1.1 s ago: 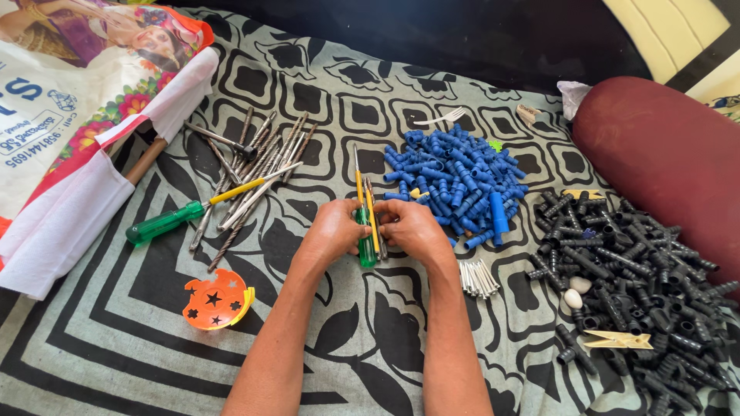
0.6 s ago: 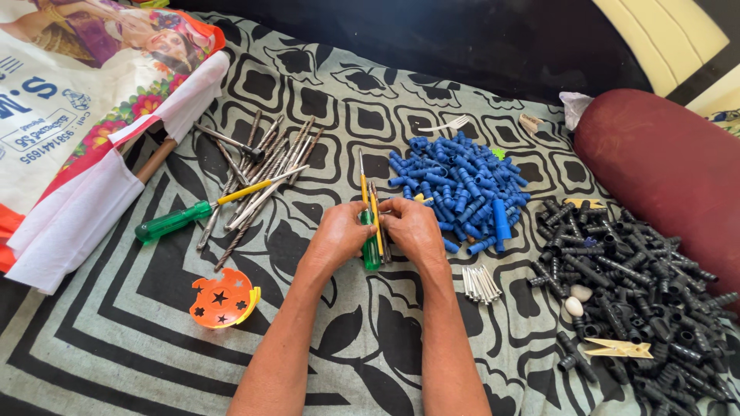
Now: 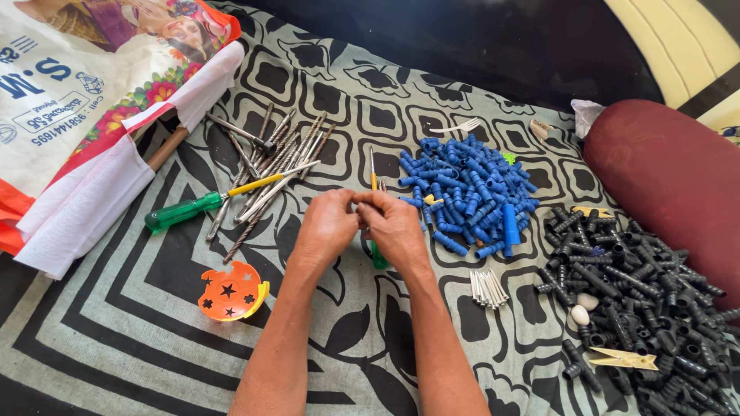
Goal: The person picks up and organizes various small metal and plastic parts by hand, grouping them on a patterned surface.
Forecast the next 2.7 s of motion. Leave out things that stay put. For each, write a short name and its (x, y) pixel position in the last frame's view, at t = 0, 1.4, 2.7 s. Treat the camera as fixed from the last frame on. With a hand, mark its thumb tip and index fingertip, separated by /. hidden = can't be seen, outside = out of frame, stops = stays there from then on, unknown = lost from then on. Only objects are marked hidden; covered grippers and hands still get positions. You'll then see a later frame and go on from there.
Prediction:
silver metal rod: (266, 196) hidden (301, 211)
left hand: (362, 216)/(360, 202) (277, 193)/(281, 187) (304, 209)/(299, 197)
right hand: (362, 204)/(354, 199) (307, 227)/(300, 203) (309, 217)/(304, 195)

